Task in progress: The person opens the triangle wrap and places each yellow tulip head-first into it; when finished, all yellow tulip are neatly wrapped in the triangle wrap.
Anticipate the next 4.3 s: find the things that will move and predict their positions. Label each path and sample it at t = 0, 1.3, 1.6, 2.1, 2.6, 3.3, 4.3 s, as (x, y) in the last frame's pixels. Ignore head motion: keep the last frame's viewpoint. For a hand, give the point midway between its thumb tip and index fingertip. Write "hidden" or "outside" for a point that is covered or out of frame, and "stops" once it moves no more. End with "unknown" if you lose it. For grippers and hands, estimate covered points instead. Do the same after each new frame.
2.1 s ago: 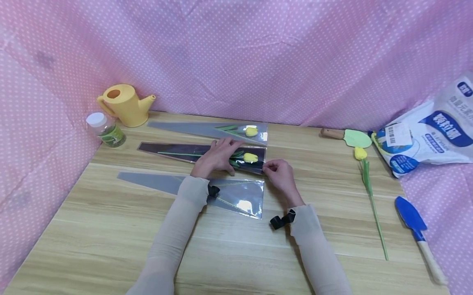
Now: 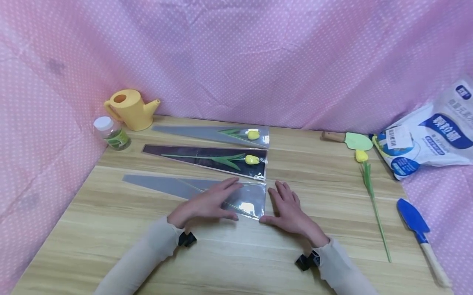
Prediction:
left hand: (239, 202) (238, 218) (239, 218) (243, 211) (253, 193) (244, 199) (244, 199)
right hand: (263, 205) (260, 202) (260, 194) (261, 184) (260, 178) (255, 177) (251, 183)

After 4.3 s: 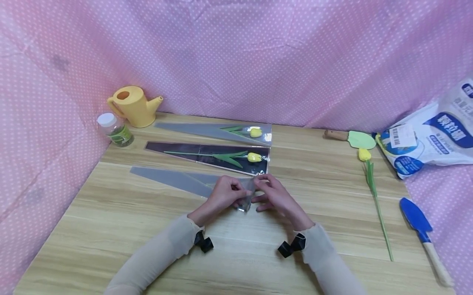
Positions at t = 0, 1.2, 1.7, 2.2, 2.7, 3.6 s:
left hand: (247, 196) (243, 188) (241, 187) (240, 190) stops
right hand: (254, 180) (260, 187) (261, 185) (261, 189) (262, 185) (369, 176)

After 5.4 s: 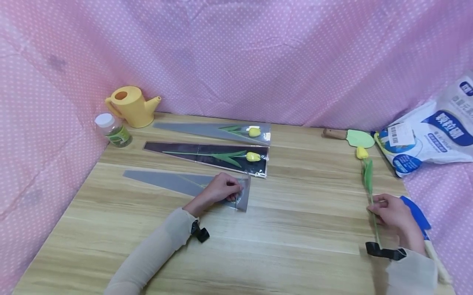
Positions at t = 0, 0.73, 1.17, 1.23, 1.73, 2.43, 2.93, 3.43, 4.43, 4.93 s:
yellow tulip with green stem: (370, 197) (361, 193) (356, 191) (353, 192) (340, 190) (332, 188) (329, 180) (317, 169) (325, 171) (313, 172)
left hand: (240, 192) (240, 192) (240, 192) (240, 192) (240, 192) (240, 192) (240, 192) (240, 192) (241, 186) (244, 179)
right hand: (374, 205) (362, 200) (352, 199) (350, 199) (331, 193) (321, 188) (312, 179) (293, 170) (292, 174) (286, 173)

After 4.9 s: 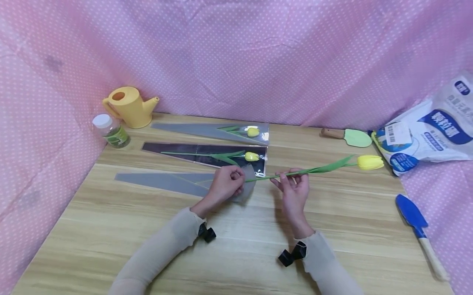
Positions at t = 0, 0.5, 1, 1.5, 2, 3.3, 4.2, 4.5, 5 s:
yellow tulip with green stem: (312, 171) (296, 172) (289, 173) (281, 174) (270, 176) (252, 179) (250, 178) stops
right hand: (285, 173) (274, 175) (283, 169) (281, 169) (270, 174) (260, 179) (271, 176) stops

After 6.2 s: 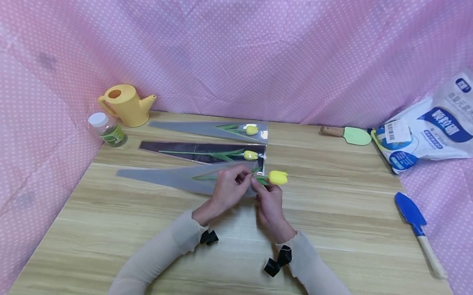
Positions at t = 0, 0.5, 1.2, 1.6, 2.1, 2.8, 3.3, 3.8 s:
left hand: (249, 176) (247, 173) (246, 174) (246, 174) (242, 166) (229, 174) (232, 177) (226, 176)
right hand: (253, 178) (272, 172) (274, 172) (266, 177) (268, 177) (270, 175) (271, 177) (276, 174)

